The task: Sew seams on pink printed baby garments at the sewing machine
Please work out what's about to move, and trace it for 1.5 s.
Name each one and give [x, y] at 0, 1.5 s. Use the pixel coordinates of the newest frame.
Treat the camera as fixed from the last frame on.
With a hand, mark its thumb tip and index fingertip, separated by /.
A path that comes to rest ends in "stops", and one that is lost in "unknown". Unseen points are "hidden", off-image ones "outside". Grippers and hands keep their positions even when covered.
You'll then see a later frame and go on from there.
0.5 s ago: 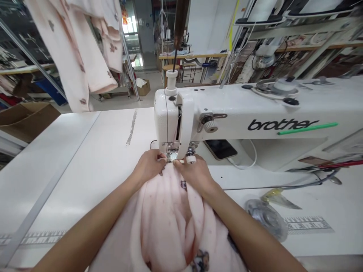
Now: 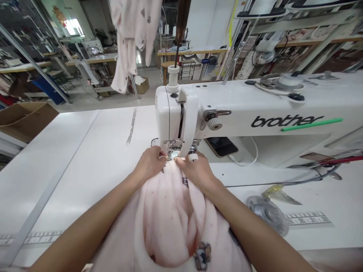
right hand: [179, 157]/[178, 160] [184, 151]/[181, 157]

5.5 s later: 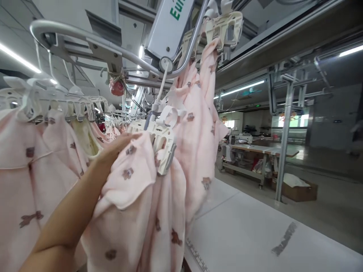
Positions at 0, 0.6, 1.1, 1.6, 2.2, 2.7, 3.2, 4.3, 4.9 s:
pink printed baby garment: [124, 200] [272, 247] outside hidden hidden outside outside outside outside
left hand: [145, 136]/[140, 145] [349, 143]/[350, 128] outside/[258, 270] outside outside outside outside outside outside

